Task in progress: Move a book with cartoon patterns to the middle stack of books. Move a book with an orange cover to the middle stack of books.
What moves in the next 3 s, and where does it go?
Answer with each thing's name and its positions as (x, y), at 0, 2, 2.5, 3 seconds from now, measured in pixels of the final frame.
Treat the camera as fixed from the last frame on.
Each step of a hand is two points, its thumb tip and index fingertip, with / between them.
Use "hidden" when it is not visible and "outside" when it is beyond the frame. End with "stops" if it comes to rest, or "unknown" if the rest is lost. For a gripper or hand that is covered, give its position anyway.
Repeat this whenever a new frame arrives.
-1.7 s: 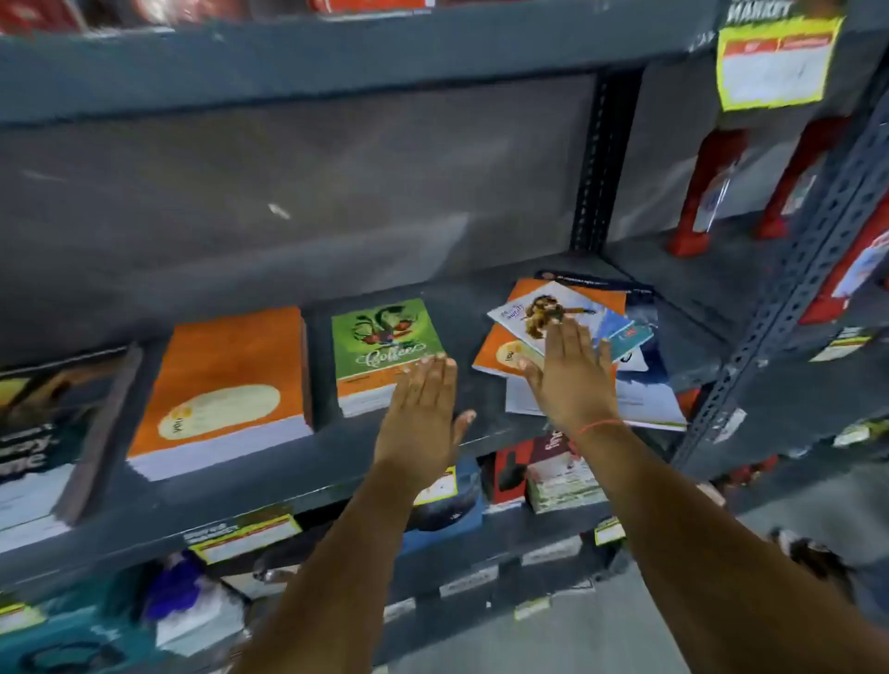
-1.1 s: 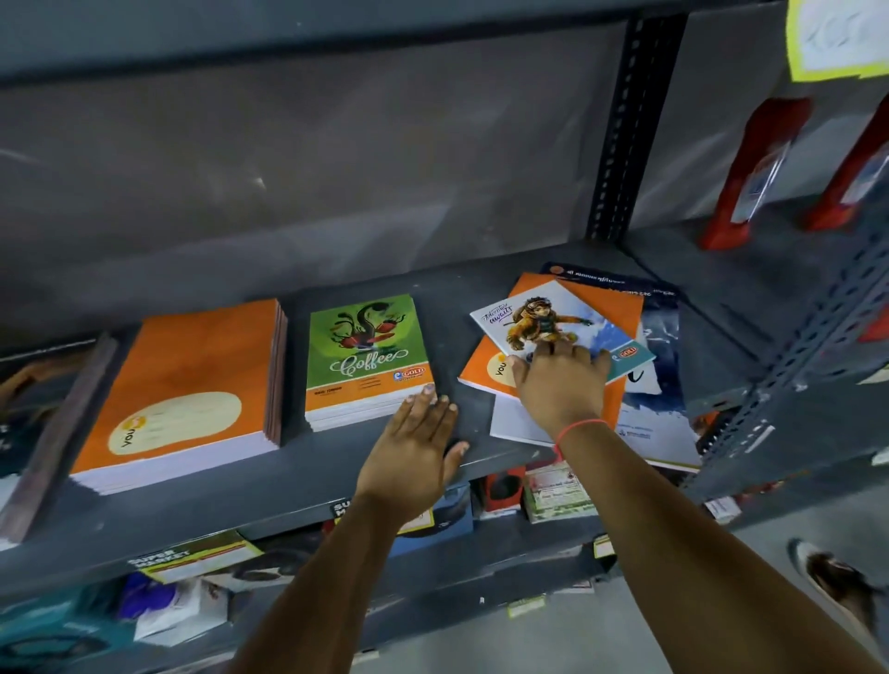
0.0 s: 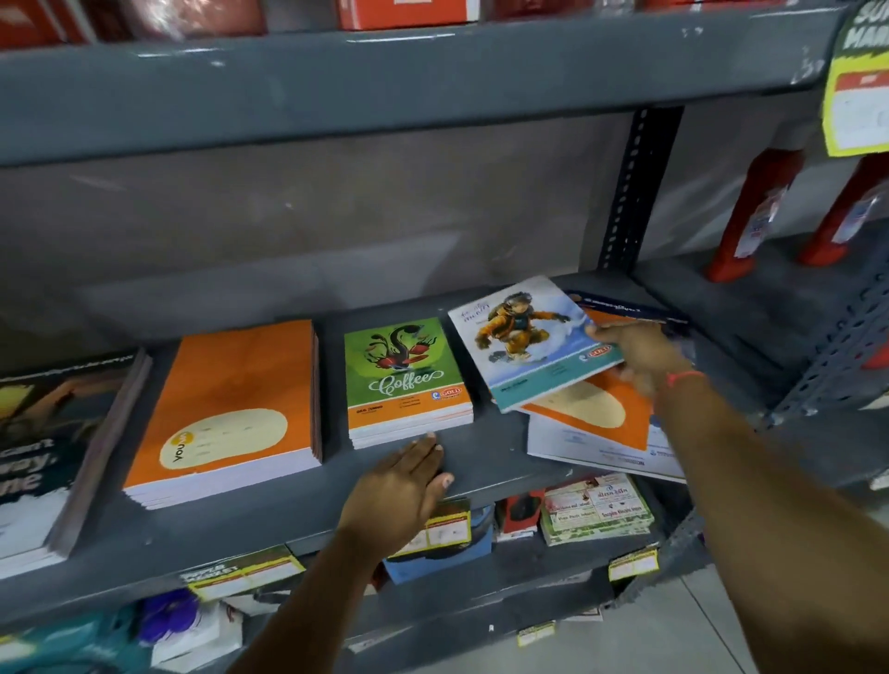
small cartoon monkey notebook: (532, 339) (398, 369) stops
orange notebook with oval label: (600, 389) hidden hidden (216, 387)

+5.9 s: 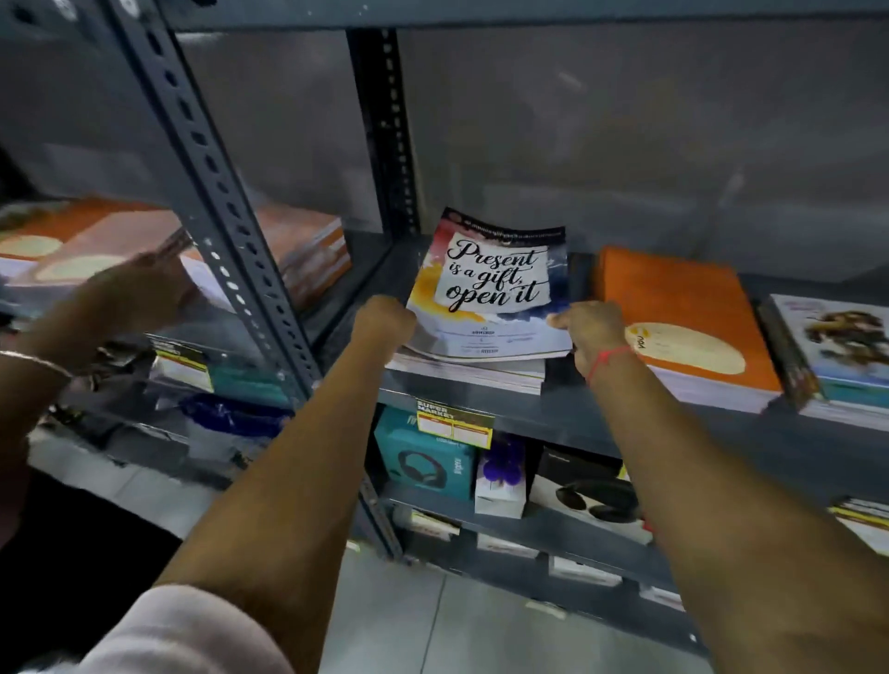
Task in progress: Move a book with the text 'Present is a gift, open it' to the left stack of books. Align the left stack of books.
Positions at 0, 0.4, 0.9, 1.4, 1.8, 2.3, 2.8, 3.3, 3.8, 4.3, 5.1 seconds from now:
'Present is a gift' notebook: (490, 285) (486, 300) (456, 286) (456, 286) (456, 286) (456, 286) (456, 286) hidden hidden hidden hidden
'Present is a gift' notebook: hidden hidden outside outside outside outside (794, 276) (492, 279) (496, 299) stops
left hand: (408, 320)/(403, 319) (400, 329)/(398, 340) (540, 278)/(542, 286) outside outside outside (755, 317)/(767, 312) (403, 308)/(399, 307) (401, 327)/(397, 319) (403, 299)/(403, 297) (406, 283)/(410, 297)
right hand: (548, 319)/(559, 316) (535, 338)/(544, 344) (708, 308)/(693, 293) outside outside outside outside (545, 331)/(554, 315) (537, 343)/(557, 330) (543, 295)/(519, 313) (535, 293)/(512, 299)

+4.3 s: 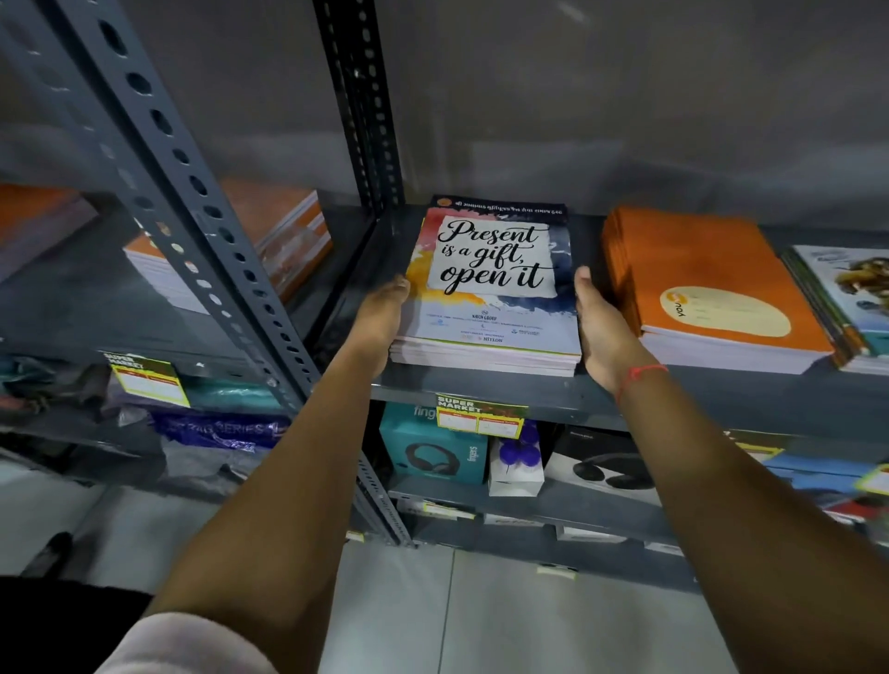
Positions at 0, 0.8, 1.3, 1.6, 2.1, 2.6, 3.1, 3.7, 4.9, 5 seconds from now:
left hand: (408, 282)/(404, 279) (409, 263)/(410, 279) (420, 341)/(393, 302) (407, 347)/(391, 311) (407, 346)/(392, 311) (407, 346)/(389, 310) (409, 353)/(386, 309) (411, 360)/(386, 311) (402, 344)/(389, 313) (404, 347)/(389, 313)
right hand: (570, 265)/(538, 287) (558, 264)/(530, 272) (536, 354)/(571, 302) (542, 356)/(571, 310) (547, 353)/(572, 312) (544, 358)/(569, 312) (537, 363)/(565, 313) (536, 366)/(571, 309) (549, 347)/(580, 307) (546, 351)/(578, 308)

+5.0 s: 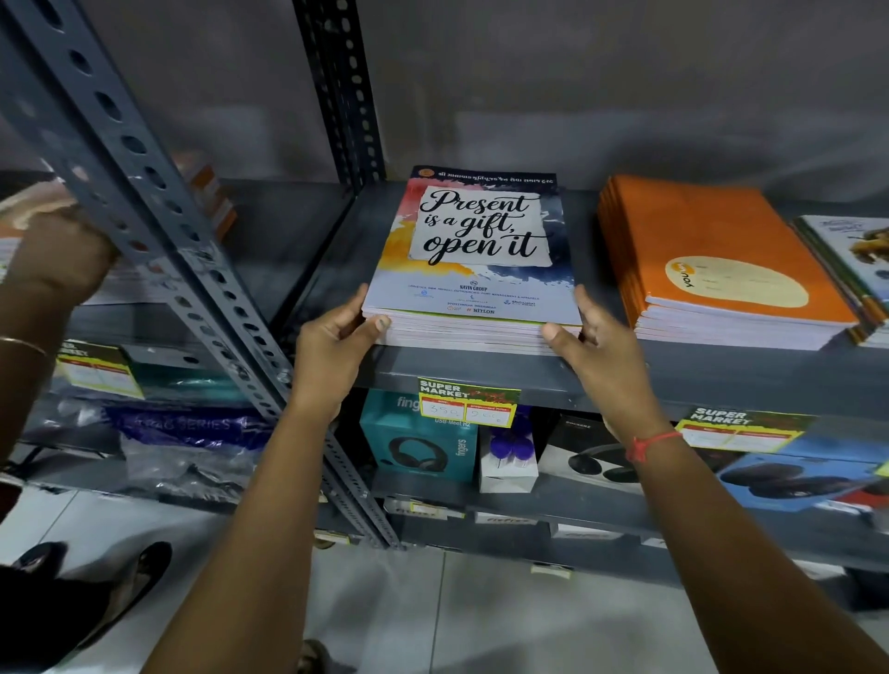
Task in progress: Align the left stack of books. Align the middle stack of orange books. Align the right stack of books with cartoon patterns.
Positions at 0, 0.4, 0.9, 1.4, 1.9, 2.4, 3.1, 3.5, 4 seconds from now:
small cartoon monkey notebook: (857, 257) (857, 257) (857, 257) (857, 257) (857, 257) (857, 257) (857, 257) (838, 277) (839, 274)
orange notebook with oval label: (720, 250) (720, 250) (720, 250) (720, 250) (736, 245) (744, 244) (760, 242) stops
left hand: (382, 325)/(365, 290) (383, 324)/(363, 291) (383, 322)/(361, 292) (666, 314)/(632, 267) (664, 308)/(624, 267) (668, 309)/(632, 273) outside (888, 323)/(846, 288) (885, 321)/(848, 295)
right hand: (540, 327)/(575, 281) (540, 333)/(579, 283) (542, 325)/(573, 276) (833, 326)/(878, 295) (808, 321)/(841, 274) (810, 319)/(827, 277) outside outside outside

